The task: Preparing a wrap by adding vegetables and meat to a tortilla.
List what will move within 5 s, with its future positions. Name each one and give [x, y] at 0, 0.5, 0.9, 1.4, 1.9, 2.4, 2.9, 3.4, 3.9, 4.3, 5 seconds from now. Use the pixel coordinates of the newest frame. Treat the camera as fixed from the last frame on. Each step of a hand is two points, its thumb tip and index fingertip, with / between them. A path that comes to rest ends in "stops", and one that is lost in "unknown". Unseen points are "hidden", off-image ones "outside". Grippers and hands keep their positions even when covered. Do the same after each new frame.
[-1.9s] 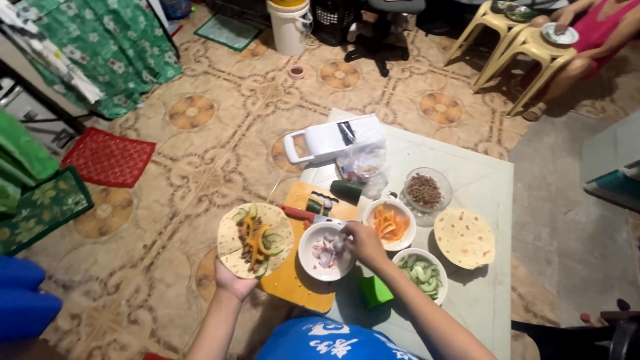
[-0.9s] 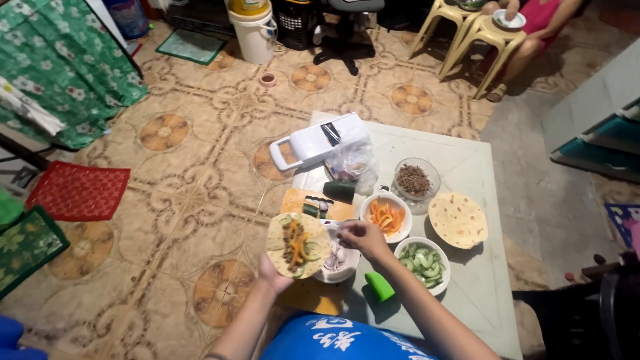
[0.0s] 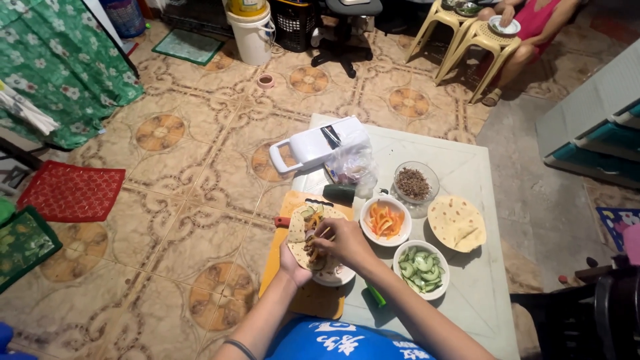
tortilla with meat and vegetable filling: [312, 238] [305, 229] [305, 228] [319, 234] [312, 238] [277, 235] [297, 233] [308, 234] [319, 234] [324, 233] [388, 264]
pinch of sliced red onion: [311, 241] [309, 232] [312, 218] [319, 202] [308, 234] [273, 232] hidden hidden hidden hidden hidden
pinch of sliced red onion: hidden hidden hidden hidden hidden [327, 261] [301, 228] [314, 214] [326, 218] [332, 218] hidden
left hand: [297, 231]/[317, 225] [289, 222]/[311, 213] [284, 220]/[309, 211] [295, 223]/[319, 214] [284, 226]/[310, 220] [251, 230]/[272, 217] [278, 230]/[301, 222] [291, 227]/[314, 219] [294, 226]/[317, 219] [302, 222]/[326, 216] [373, 237]/[391, 241]
right hand: [315, 243]/[319, 235] [319, 244]/[314, 227] [319, 218]/[316, 212] [326, 202]/[317, 195] [349, 221]/[350, 214] [335, 265]/[333, 256] [310, 232]/[314, 224] [320, 216]/[320, 212] [341, 199]/[330, 194] [353, 210]/[359, 201] [409, 271]/[400, 264]

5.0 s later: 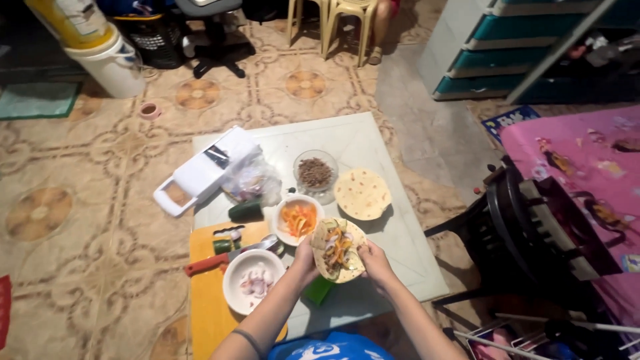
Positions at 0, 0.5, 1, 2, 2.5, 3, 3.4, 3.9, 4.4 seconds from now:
tortilla with meat and vegetable filling: [339, 250] [344, 259] [342, 266] [334, 261] [332, 259] [320, 250] stops
blue and yellow mayonnaise sachet: hidden hidden hidden hidden [226, 203] [281, 238] [299, 229] [278, 254] [332, 226]
blue and yellow mayonnaise sachet: hidden hidden hidden hidden hidden hidden [266, 240] [245, 270] [196, 252]
left hand: [317, 229]/[336, 225] [311, 241]/[329, 241] [250, 216]/[253, 214] [254, 210]/[232, 206] [211, 193]/[214, 195] [269, 206]/[273, 214] [261, 212]/[268, 221] [280, 232]/[284, 221] [205, 202]/[208, 202]
right hand: [360, 246]/[351, 243] [364, 256]/[365, 253] [361, 240]/[361, 231] [337, 242]/[332, 237] [334, 239]/[328, 234] [278, 221]/[281, 213] [310, 205]/[308, 206] [282, 239]/[275, 218] [331, 195]/[328, 202]

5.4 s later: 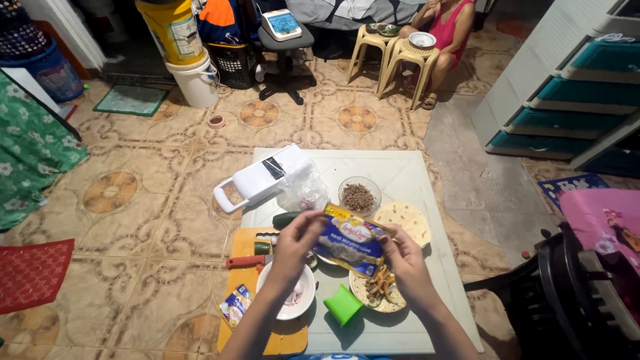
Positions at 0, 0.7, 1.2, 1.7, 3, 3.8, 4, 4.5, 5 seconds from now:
blue and yellow mayonnaise sachet: [351, 241] [353, 245] [344, 274] [357, 272] [342, 262] [442, 283] [438, 286] [415, 284] [401, 255]
left hand: [317, 222]/[325, 215] [345, 232]/[351, 223] [346, 237]/[343, 233] [351, 251]/[342, 248] [283, 224]/[287, 234] [248, 238]/[246, 236] [289, 236]/[286, 222] [341, 284]/[347, 279] [311, 297]/[318, 291]
right hand: [383, 238]/[371, 235] [338, 254]/[355, 219] [355, 242]/[352, 236] [355, 251]/[354, 243] [345, 258]/[344, 248] [450, 285]/[451, 274] [453, 281]/[441, 270] [416, 292]/[411, 277] [397, 252]/[400, 253]

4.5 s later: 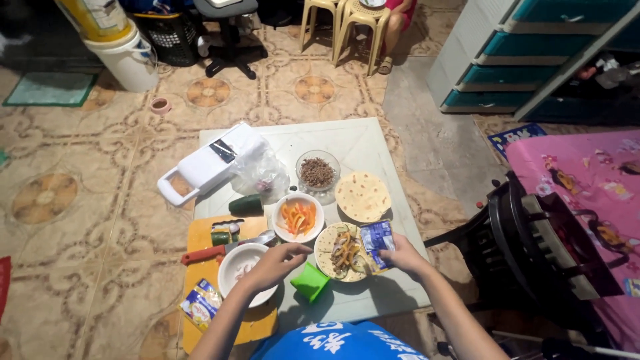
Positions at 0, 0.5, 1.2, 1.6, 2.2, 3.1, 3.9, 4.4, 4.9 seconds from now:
blue and yellow mayonnaise sachet: [378, 246] [362, 221] [357, 229] [367, 229] [358, 239] [359, 257] [372, 235] [253, 277] [231, 272]
left hand: [304, 258]/[310, 251] [275, 275]/[283, 268] [257, 280]/[266, 272] [258, 279]/[267, 272] [266, 280]/[274, 274] [268, 281]/[276, 275] [253, 283]/[262, 275] [252, 286]/[246, 278] [239, 271]/[212, 258]
right hand: [379, 254]/[374, 240] [358, 219]/[362, 219] [355, 228]/[361, 224] [367, 230]/[372, 227] [363, 239]/[364, 234] [362, 258]/[363, 254] [376, 235]/[380, 227] [276, 276]/[272, 266] [385, 263]/[380, 258]

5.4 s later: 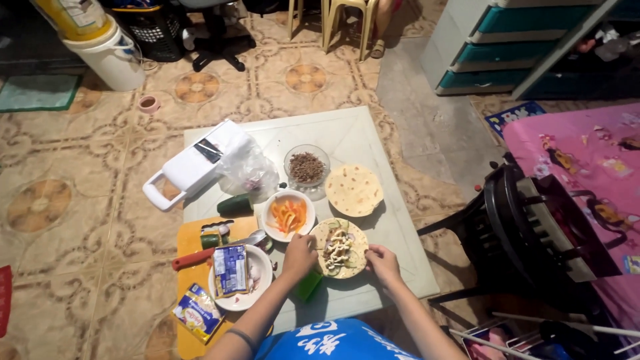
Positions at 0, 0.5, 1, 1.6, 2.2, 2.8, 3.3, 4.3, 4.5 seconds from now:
left hand: [312, 253]/[314, 240] [310, 253]/[307, 251] [317, 249]/[314, 247] [334, 244]/[329, 243] [340, 249]/[338, 249] [334, 257]/[322, 239] [338, 255]/[334, 243] [338, 255]/[326, 243] [335, 254]/[324, 238]
right hand: [367, 252]/[365, 247] [361, 255]/[360, 247] [360, 255]/[358, 247] [355, 256]/[352, 247] [344, 248]/[348, 247] [343, 247]/[352, 250] [352, 253]/[356, 248] [347, 252]/[347, 245] [344, 253]/[347, 245]

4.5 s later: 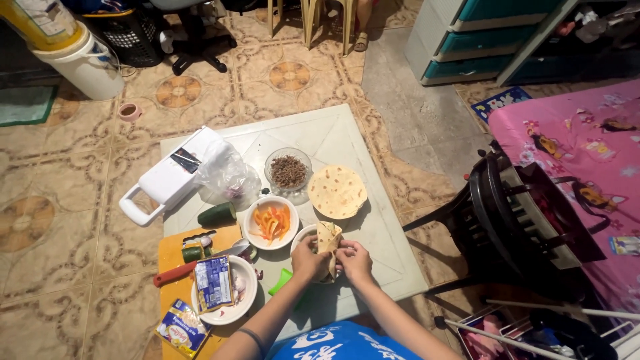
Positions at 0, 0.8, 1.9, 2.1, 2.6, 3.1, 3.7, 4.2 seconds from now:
tortilla with meat and vegetable filling: [328, 248] [324, 246] [311, 248] [307, 249] [305, 252] [309, 251] [317, 243] [323, 239]
left hand: [328, 253]/[316, 238] [321, 255]/[317, 234] [323, 257]/[306, 252] [323, 259]/[307, 258] [322, 263]/[314, 263] [322, 277]/[319, 260] [324, 271]/[325, 251] [329, 265]/[329, 248]
right hand: [337, 251]/[340, 244] [330, 250]/[330, 237] [328, 248]/[319, 236] [323, 251]/[314, 240] [321, 254]/[314, 240] [332, 256]/[330, 249] [339, 264]/[334, 253] [342, 269]/[337, 249]

